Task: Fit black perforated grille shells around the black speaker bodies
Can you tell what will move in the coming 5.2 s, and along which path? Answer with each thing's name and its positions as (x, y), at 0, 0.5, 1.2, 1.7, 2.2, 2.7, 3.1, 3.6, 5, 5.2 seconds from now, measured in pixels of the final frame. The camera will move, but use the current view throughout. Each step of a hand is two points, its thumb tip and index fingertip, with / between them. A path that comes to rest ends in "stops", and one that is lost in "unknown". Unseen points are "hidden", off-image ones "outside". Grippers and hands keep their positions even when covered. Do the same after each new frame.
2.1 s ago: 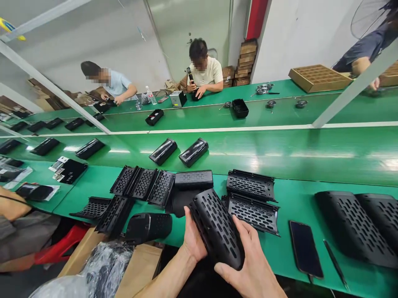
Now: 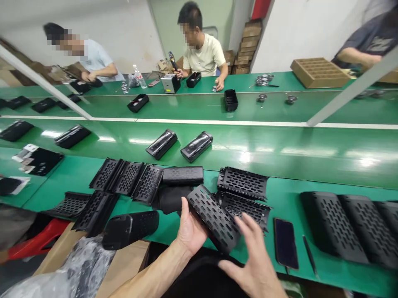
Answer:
black perforated grille shell: (211, 220) (211, 217) (194, 216) (194, 217) (196, 241) (201, 233) (201, 234) (206, 234) (245, 214) (242, 211)
black perforated grille shell: (214, 218) (266, 208) (250, 224) (253, 222) (252, 227) (242, 216) (242, 220) (247, 221) (244, 183) (244, 183)
left hand: (185, 198)/(205, 198) (181, 196)/(203, 201) (172, 199)/(187, 201) (172, 199)/(187, 200) (181, 192)/(200, 203) (186, 189)/(207, 201) (188, 192)/(206, 204) (192, 193)/(210, 204) (200, 206)/(199, 211) (195, 208)/(191, 212)
right hand: (232, 247)/(243, 220) (288, 229)/(272, 223) (269, 251)/(276, 229) (272, 253)/(281, 232) (276, 261)/(285, 245) (263, 242)/(273, 221) (259, 246)/(263, 222) (270, 236)/(265, 221) (268, 221)/(271, 222) unknown

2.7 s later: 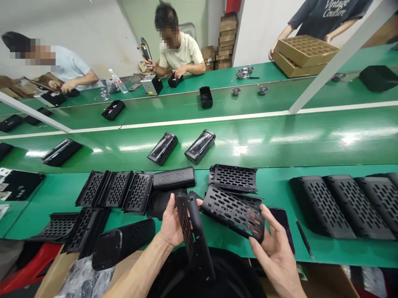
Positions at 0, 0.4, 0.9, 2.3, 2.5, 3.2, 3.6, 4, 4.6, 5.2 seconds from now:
black perforated grille shell: (195, 236) (195, 237) (201, 236) (238, 209) (234, 206) (234, 206) (234, 206) (234, 206) (236, 207) (232, 214)
black perforated grille shell: (233, 213) (234, 216) (240, 216) (234, 178) stops
black fabric sheet: hidden hidden hidden (195, 204) (192, 205) (187, 221) (194, 229) (210, 230) (236, 210) (231, 215)
left hand: (176, 194)/(197, 202) (178, 196)/(198, 205) (182, 196)/(201, 205) (193, 208)/(193, 213) (189, 211)/(187, 215) (186, 230)/(189, 233) (183, 244)/(185, 243) (200, 225)/(203, 225) (216, 201)/(212, 201) (208, 199)/(203, 204)
right hand: (255, 235)/(263, 212) (252, 240)/(253, 215) (262, 228)/(256, 213) (260, 213)/(264, 213) unknown

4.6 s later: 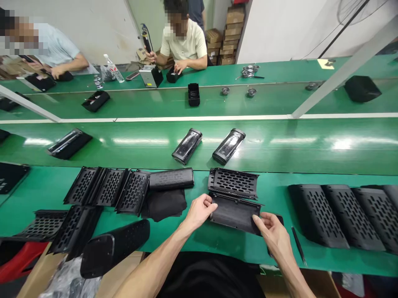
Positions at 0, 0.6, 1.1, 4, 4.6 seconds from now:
black perforated grille shell: (235, 212) (232, 221) (231, 224) (193, 184) (205, 171)
black speaker body: (229, 146) (229, 146) (229, 146) (133, 229) (137, 218)
black fabric sheet: (235, 215) (231, 222) (230, 225) hidden hidden
left hand: (215, 205)/(211, 205) (208, 205)/(203, 210) (202, 208)/(199, 211) (161, 216)/(195, 175) (165, 190)/(186, 157)
right hand: (255, 214)/(261, 215) (256, 218)/(257, 218) (257, 222)/(256, 219) (204, 208)/(203, 157) (202, 214)/(244, 175)

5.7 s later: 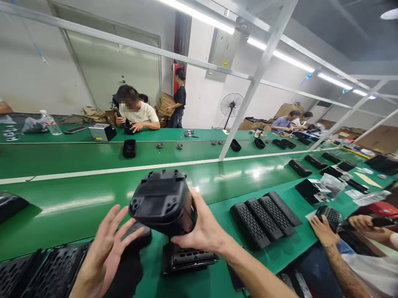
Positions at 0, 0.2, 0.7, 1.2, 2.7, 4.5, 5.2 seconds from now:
black perforated grille shell: (171, 203) (167, 220) (180, 224) (187, 234) (272, 209) hidden hidden
black speaker body: (164, 203) (167, 225) (181, 230) (187, 235) (270, 212) hidden hidden
black fabric sheet: hidden hidden hidden hidden hidden (110, 282) (133, 278)
left hand: (121, 235)/(121, 206) (149, 256)/(133, 206) (150, 255)/(143, 217) unknown
right hand: (179, 238)/(181, 188) (198, 232)/(179, 198) (206, 230)/(206, 201) (207, 218)/(205, 207) (285, 215)/(287, 222) (189, 199)/(192, 199) (150, 259)/(153, 264)

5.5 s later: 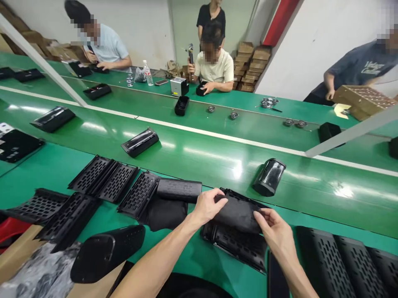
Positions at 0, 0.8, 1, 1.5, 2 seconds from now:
black perforated grille shell: (241, 207) (253, 211) (251, 217) (239, 231) (240, 230)
black fabric sheet: (238, 214) (253, 213) (251, 219) (239, 234) (240, 232)
left hand: (225, 200)/(225, 198) (237, 189)/(234, 186) (234, 197)/(230, 190) (222, 208)/(219, 201) (216, 209)/(217, 200)
right hand: (255, 211)/(257, 213) (279, 204)/(279, 205) (277, 210)/(276, 206) (269, 224)/(266, 218) (272, 228)/(267, 219)

